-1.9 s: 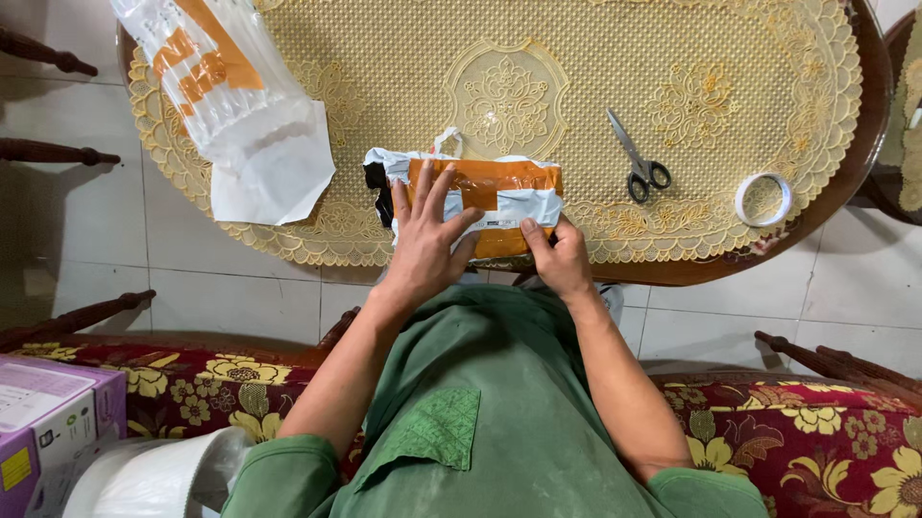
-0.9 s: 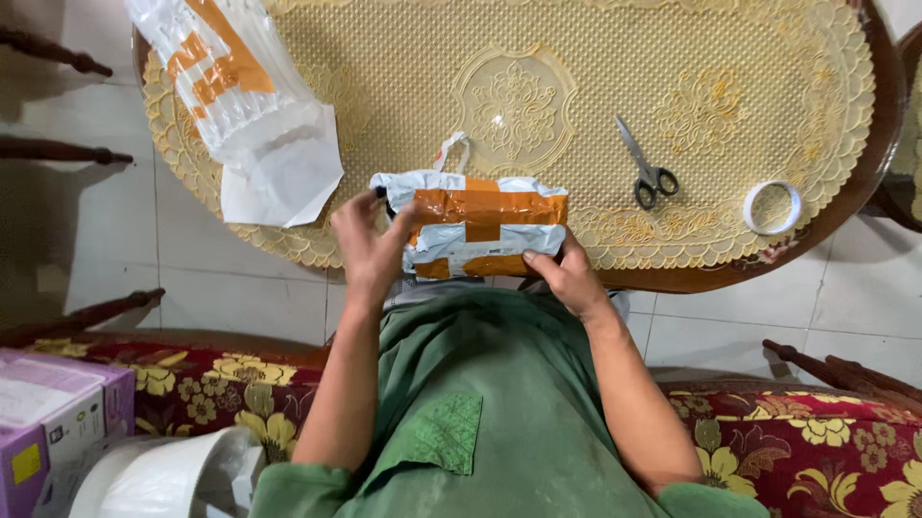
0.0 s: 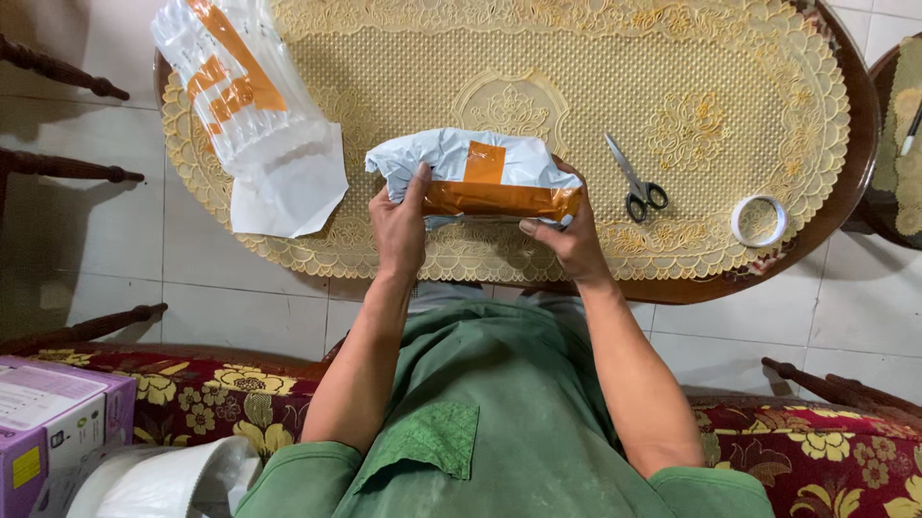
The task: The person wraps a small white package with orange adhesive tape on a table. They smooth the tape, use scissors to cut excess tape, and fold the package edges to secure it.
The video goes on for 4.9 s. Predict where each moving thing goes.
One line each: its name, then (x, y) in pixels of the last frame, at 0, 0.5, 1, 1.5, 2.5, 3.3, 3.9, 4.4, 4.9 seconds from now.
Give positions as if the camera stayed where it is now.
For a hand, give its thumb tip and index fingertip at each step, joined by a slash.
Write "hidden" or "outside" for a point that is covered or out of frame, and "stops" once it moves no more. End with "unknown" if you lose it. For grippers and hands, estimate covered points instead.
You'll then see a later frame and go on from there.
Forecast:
white package with orange tape: (477, 178) (463, 174) (455, 202) (448, 220) (452, 209) (454, 205) (450, 213) (450, 216) (453, 208)
left hand: (424, 172)/(433, 173) (406, 192)/(412, 173) (377, 195)/(398, 198) (386, 196)/(396, 192) (471, 195)/(466, 158) (469, 182)/(467, 152) (471, 207)/(466, 165) (472, 217)/(466, 172) (471, 193)/(464, 158)
right hand: (524, 228)/(547, 171) (531, 216)/(546, 179) (512, 242)/(537, 182) (505, 258)/(526, 200) (504, 187)/(528, 152) (464, 223)/(458, 209) (480, 244)/(472, 232) (478, 258)/(467, 241) (499, 238)/(489, 232)

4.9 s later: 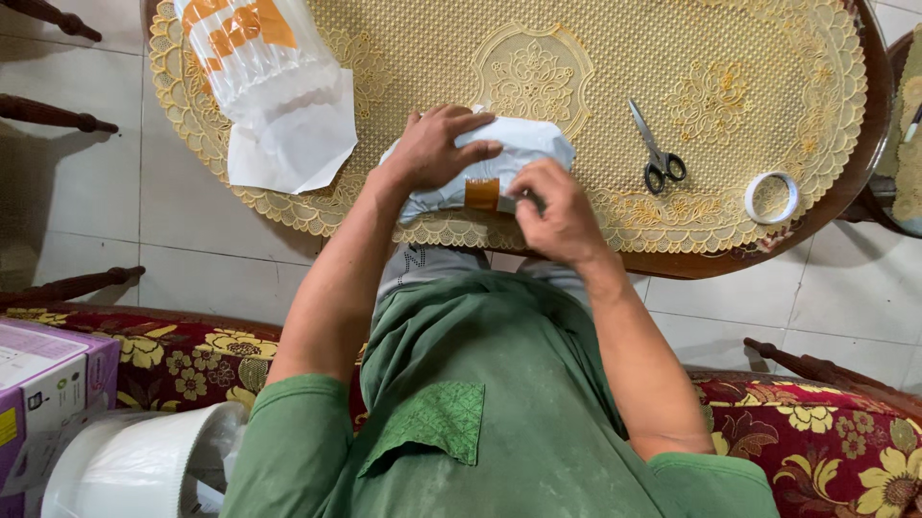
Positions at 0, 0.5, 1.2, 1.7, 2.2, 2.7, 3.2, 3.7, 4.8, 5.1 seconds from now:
white package with orange tape: (478, 167) (491, 152) (498, 131) (499, 130) (503, 128) (489, 128) (490, 130) (492, 127) (489, 107) (485, 114)
left hand: (498, 152)/(489, 118) (503, 119)/(484, 114) (481, 194)/(498, 81) (468, 175)/(489, 90) (460, 122)/(450, 70) (416, 127)/(420, 137) (415, 121)/(420, 127) (407, 113)/(417, 118) (400, 85)/(412, 83) (390, 109)/(405, 98)
right hand: (525, 200)/(515, 192) (565, 200)/(576, 154) (545, 175)/(568, 138) (552, 167)/(578, 130) (488, 163)/(485, 141) (451, 158)/(451, 136) (430, 151)/(427, 140) (447, 238)/(441, 222) (588, 160)/(597, 124) (548, 181)/(561, 133)

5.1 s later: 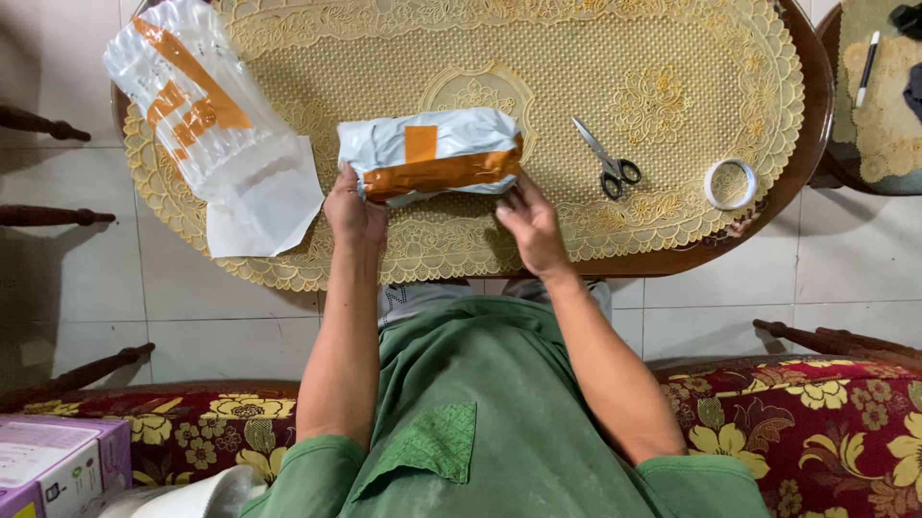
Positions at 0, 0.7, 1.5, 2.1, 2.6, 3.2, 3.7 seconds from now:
white package with orange tape: (431, 155) (419, 157) (425, 154) (450, 163) (443, 175) stops
left hand: (343, 164)/(357, 151) (328, 161)/(347, 154) (333, 144)/(349, 145) (371, 156)/(395, 151) (359, 179)/(384, 172) (362, 172)/(385, 176) (363, 170)/(387, 178)
right hand: (499, 210)/(504, 162) (486, 216)/(480, 183) (521, 156)/(512, 164) (537, 144)/(531, 138) (397, 199)/(385, 185) (396, 202)/(395, 196) (424, 206)/(410, 205)

